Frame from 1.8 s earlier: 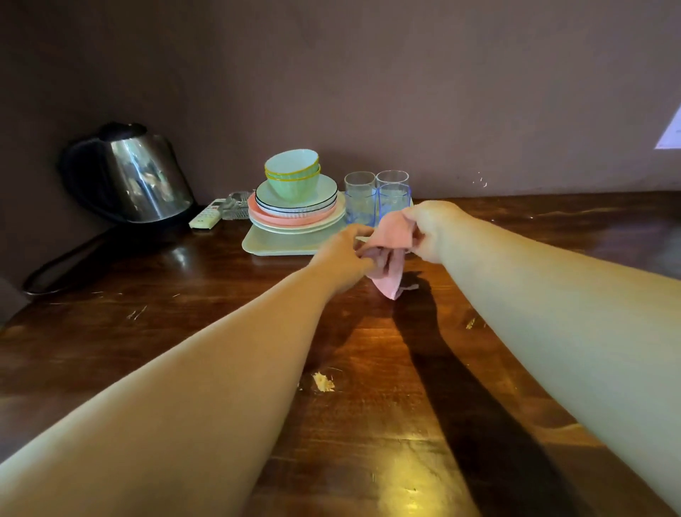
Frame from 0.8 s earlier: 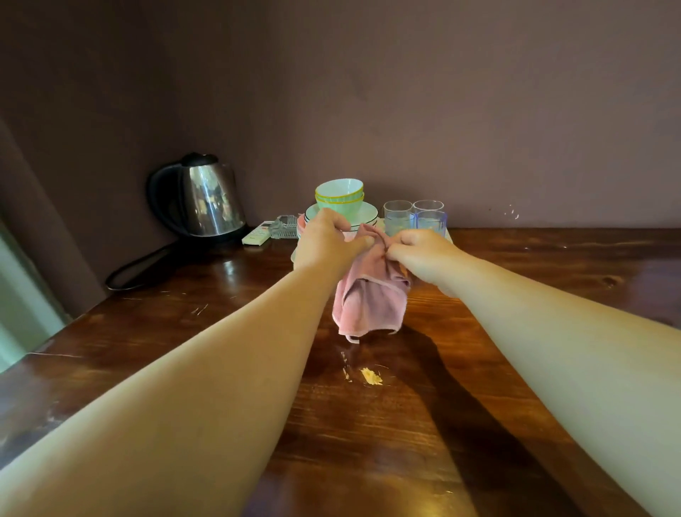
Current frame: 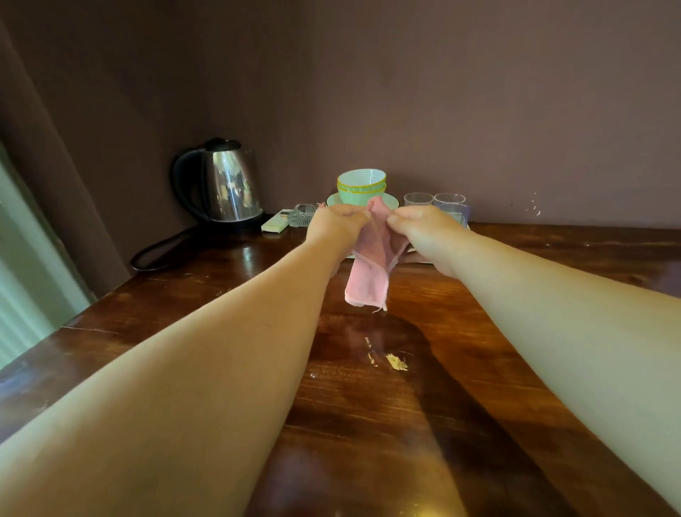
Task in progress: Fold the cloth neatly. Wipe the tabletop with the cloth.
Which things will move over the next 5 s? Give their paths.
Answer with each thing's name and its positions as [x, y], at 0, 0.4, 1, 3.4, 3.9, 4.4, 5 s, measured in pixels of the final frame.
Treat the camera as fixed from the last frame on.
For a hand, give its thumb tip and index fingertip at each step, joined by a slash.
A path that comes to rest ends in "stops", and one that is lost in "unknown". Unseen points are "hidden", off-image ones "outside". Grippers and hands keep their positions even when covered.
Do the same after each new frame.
pink cloth: [371, 256] [400, 274] [386, 281] [291, 236] [288, 236] [268, 241] [218, 246]
left hand: [366, 213]/[372, 214] [375, 236]/[359, 237] [418, 238]/[415, 246] unknown
right hand: [386, 214]/[374, 226] [419, 205]/[407, 203] [397, 229]/[401, 241] [277, 248]/[287, 230] [271, 242]/[281, 230] [241, 250]/[250, 238] [200, 253]/[197, 260]

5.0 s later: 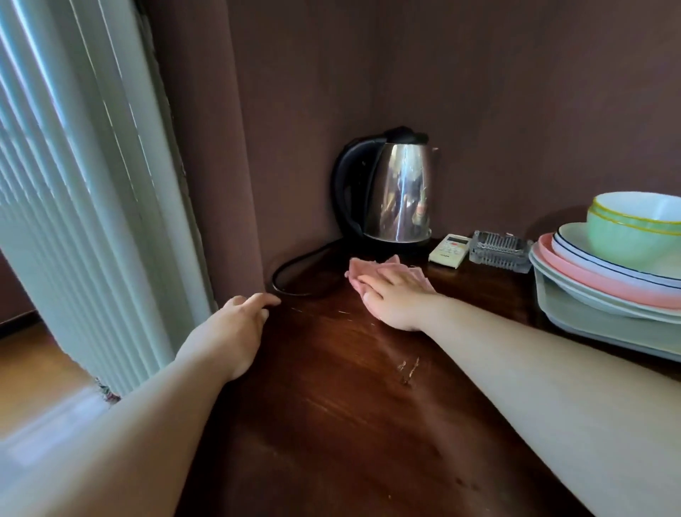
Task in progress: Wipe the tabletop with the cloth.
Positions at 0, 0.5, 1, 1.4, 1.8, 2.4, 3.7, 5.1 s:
pink cloth: [387, 277] [362, 276] [332, 274] [307, 291] [316, 292] [277, 332] [342, 339] [513, 339]
black kettle power cord: [287, 264] [298, 237] [286, 241] stops
left hand: [265, 306]/[279, 298] [266, 299]/[294, 255] [261, 301]/[282, 260] [256, 301]/[263, 293] [258, 303]/[262, 294] [209, 336]/[213, 344] [267, 338]/[266, 310] [458, 406]/[383, 338]
right hand: [363, 283]/[352, 290] [333, 280]/[329, 274] [307, 281]/[302, 270] [287, 299]/[271, 281] [288, 299]/[284, 280] [251, 344]/[238, 314] [327, 339]/[307, 313] [477, 323]/[478, 307]

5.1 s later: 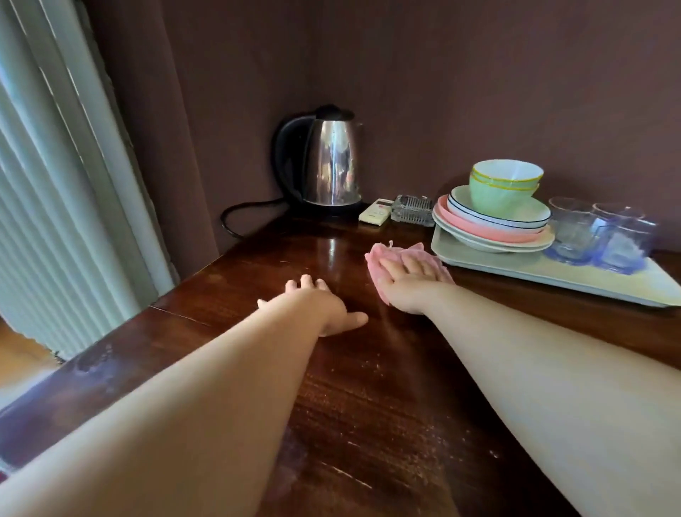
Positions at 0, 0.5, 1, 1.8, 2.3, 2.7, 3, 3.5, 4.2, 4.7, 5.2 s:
pink cloth: [404, 269] [419, 272] [455, 296] [502, 309] [498, 300] [506, 304] [498, 321] [474, 310] [446, 343] [398, 327] [367, 335]
left hand: [362, 315]/[314, 277] [365, 319]/[318, 303] [367, 319]/[316, 301] [370, 318]/[319, 297] [370, 315]/[322, 294] [370, 316]/[320, 296] [370, 317]/[319, 297] [366, 315]/[317, 295] [369, 318]/[309, 295] [307, 319]/[264, 298] [305, 310]/[278, 290]
right hand: [377, 257]/[384, 249] [389, 261]/[389, 251] [434, 291]/[413, 268] [473, 308]/[462, 283] [472, 294]/[463, 274] [474, 298]/[470, 278] [462, 321]/[454, 292] [440, 312]/[435, 284] [412, 346]/[397, 310] [364, 327]/[359, 297] [326, 341]/[321, 310]

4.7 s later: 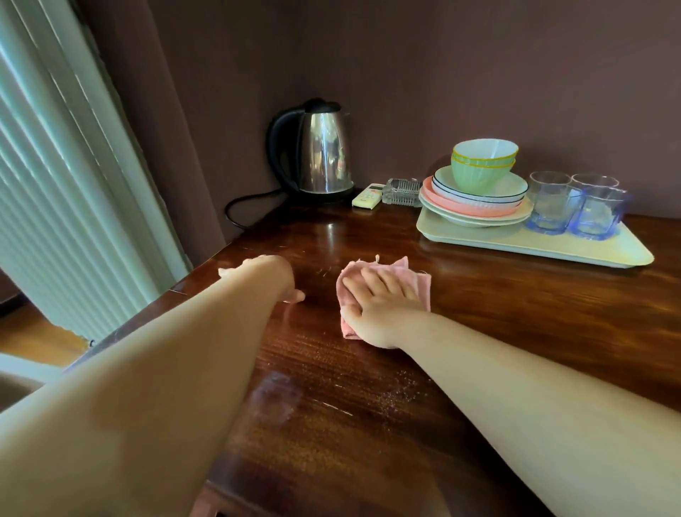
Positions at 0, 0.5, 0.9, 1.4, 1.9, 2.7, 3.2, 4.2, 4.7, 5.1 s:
pink cloth: [382, 296] [355, 305] [325, 310] [301, 322] [272, 306] [241, 282] [221, 295] [173, 315] [147, 336] [127, 362]
left hand: [304, 295]/[266, 279] [301, 287]/[278, 272] [232, 275]/[226, 264] [226, 287]/[221, 274] [223, 280]/[214, 267] [190, 262]/[196, 251] [154, 276]/[161, 266] [105, 286]/[128, 300] [50, 292]/[106, 299] [61, 298]/[101, 306]
right hand: [351, 298]/[348, 274] [318, 311]/[315, 286] [287, 319]/[286, 292] [262, 335]/[258, 301] [230, 322]/[227, 290] [200, 291]/[199, 262] [179, 311]/[178, 285] [122, 331]/[120, 305] [85, 368]/[81, 335] [57, 393]/[58, 357]

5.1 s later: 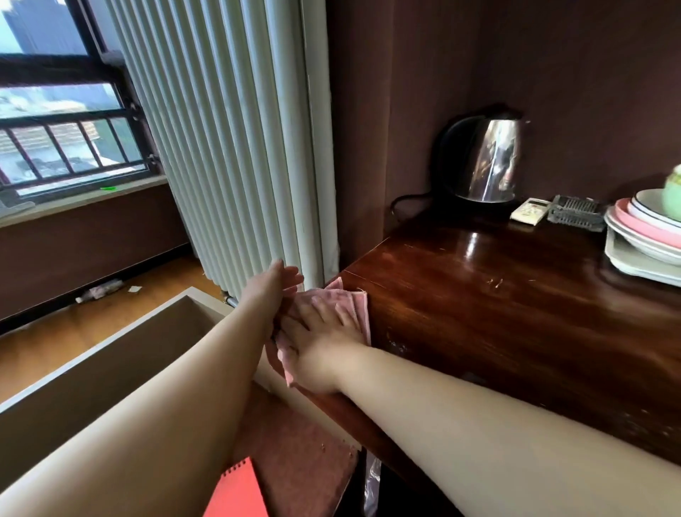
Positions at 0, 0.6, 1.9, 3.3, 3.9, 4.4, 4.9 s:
pink cloth: [326, 325] [366, 325] [413, 377] [483, 445] [514, 450] [571, 487] [596, 497]
left hand: [281, 259]/[303, 273] [356, 285]/[364, 290] [405, 343]/[407, 310] [488, 410]/[484, 361] [526, 415]/[516, 364] [582, 453]/[575, 395] [617, 462]/[609, 402]
right hand: [283, 336]/[276, 307] [343, 320]/[351, 291] [411, 361]/[412, 319] [499, 429]/[493, 367] [538, 436]/[525, 371] [597, 474]/[583, 400] [630, 482]/[614, 408]

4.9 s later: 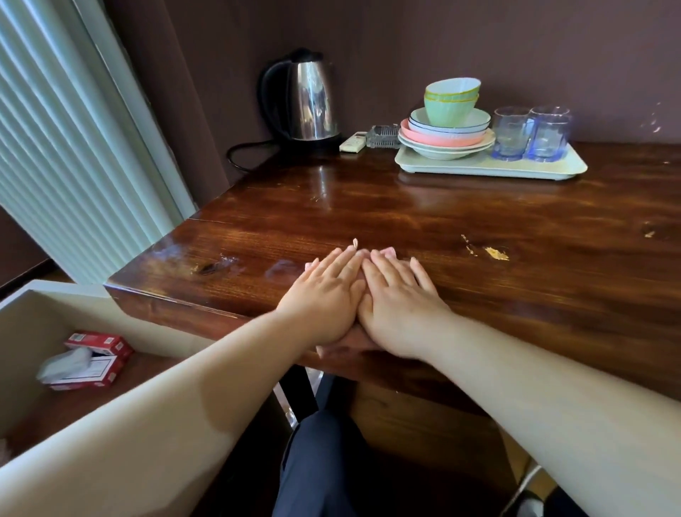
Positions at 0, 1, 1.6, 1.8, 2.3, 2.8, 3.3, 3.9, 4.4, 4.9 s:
pink cloth: [356, 307] [393, 306] [411, 297] [416, 304] [438, 336] [457, 316] [467, 279] [491, 276] [499, 264] [503, 235]
left hand: [361, 279]/[363, 249] [401, 284]/[402, 255] [420, 281]/[426, 253] [428, 289]/[429, 258] [448, 311]/[451, 274] [466, 293]/[470, 263] [477, 261]/[481, 236] [494, 268]/[507, 233] [512, 242]/[515, 211] [505, 242]/[496, 216]
right hand: [363, 286]/[364, 251] [403, 287]/[401, 253] [423, 278]/[422, 246] [431, 285]/[428, 253] [454, 312]/[450, 272] [462, 302]/[469, 259] [480, 257]/[479, 231] [506, 255]/[504, 226] [515, 241]/[513, 216] [515, 238]/[509, 215]

